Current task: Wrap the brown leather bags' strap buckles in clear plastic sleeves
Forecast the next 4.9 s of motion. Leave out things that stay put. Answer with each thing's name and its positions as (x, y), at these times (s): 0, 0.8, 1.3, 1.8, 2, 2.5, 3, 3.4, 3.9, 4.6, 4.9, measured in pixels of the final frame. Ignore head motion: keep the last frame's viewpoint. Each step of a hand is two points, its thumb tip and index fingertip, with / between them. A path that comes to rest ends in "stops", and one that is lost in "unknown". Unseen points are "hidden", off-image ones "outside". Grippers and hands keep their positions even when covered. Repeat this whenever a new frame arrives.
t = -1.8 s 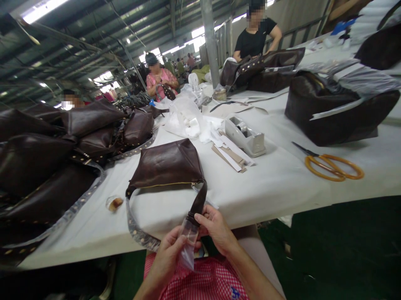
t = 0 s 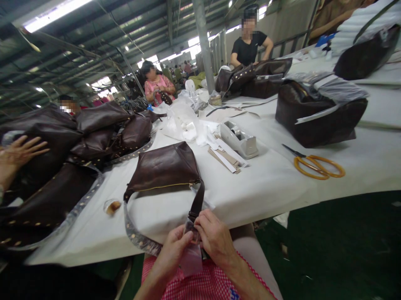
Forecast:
clear plastic sleeve: (191, 248) (192, 251) (193, 247) (193, 238) (191, 239) (189, 236) (183, 235) (186, 235) (185, 234) (187, 234) (189, 232)
left hand: (197, 232)/(199, 236) (195, 231)/(197, 237) (199, 231)/(202, 235) (194, 224)/(198, 228) (192, 224)/(197, 227) (194, 220)/(197, 223) (188, 218)/(190, 220) (191, 218)/(194, 219) (190, 217)/(193, 219) (191, 219)/(194, 219) (193, 220)/(196, 217)
right hand: (199, 223)/(197, 229) (199, 229)/(196, 232) (202, 229)/(202, 226) (205, 208)/(209, 211) (202, 200)/(204, 207) (198, 202)/(201, 203) (199, 207)/(200, 209) (198, 221)/(198, 226) (200, 219)/(201, 224) (198, 220)/(199, 225) (203, 215)/(204, 220)

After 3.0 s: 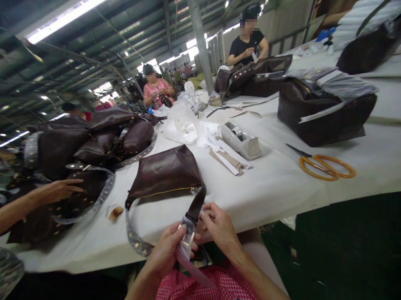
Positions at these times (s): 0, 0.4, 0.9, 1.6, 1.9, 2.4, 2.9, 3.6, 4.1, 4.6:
clear plastic sleeve: (185, 243) (188, 242) (188, 242) (190, 242) (192, 240) (194, 240) (192, 239) (194, 238) (196, 239) (184, 236)
left hand: (190, 225)/(193, 226) (193, 226)/(196, 226) (192, 225)/(195, 226) (193, 226)/(196, 225) (195, 227)/(199, 223) (196, 226)/(199, 224) (193, 222)/(199, 221) (192, 218)/(193, 222) (196, 227)/(196, 222) (189, 222)/(189, 224)
right hand: (201, 213)/(202, 214) (200, 228)/(201, 233) (202, 225)/(204, 231) (200, 227)/(202, 232) (205, 221)/(207, 227) (207, 222)/(207, 227) (204, 222)/(205, 228) (209, 220)/(209, 226) (210, 220)/(208, 225) (200, 210)/(189, 205)

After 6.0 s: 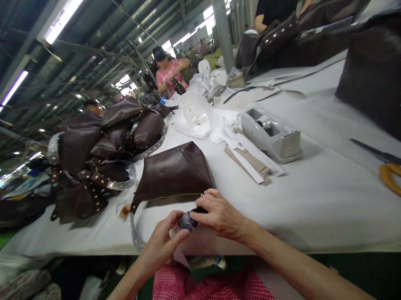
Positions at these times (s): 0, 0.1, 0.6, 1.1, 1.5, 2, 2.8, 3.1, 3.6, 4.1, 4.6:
clear plastic sleeve: (184, 232) (185, 233) (186, 230) (186, 236) (191, 241) (203, 249) (203, 247) (205, 247) (204, 247) stops
left hand: (189, 231)/(188, 219) (190, 229)/(189, 221) (197, 226)/(194, 211) (195, 227)/(197, 217) (201, 226)/(203, 223) (210, 234)/(208, 228) (211, 233)/(209, 228) (212, 233)/(209, 228) (211, 234)/(210, 230) (209, 233)/(205, 219) (210, 232)/(205, 219)
right hand: (198, 216)/(193, 217) (198, 217)/(194, 218) (197, 220)/(197, 220) (199, 221)/(197, 223) (218, 232)/(214, 234) (218, 236)/(215, 242) (225, 230)/(222, 235) (221, 236)/(219, 242) (219, 235)/(217, 239) (217, 234)/(218, 241) (213, 232)/(215, 240)

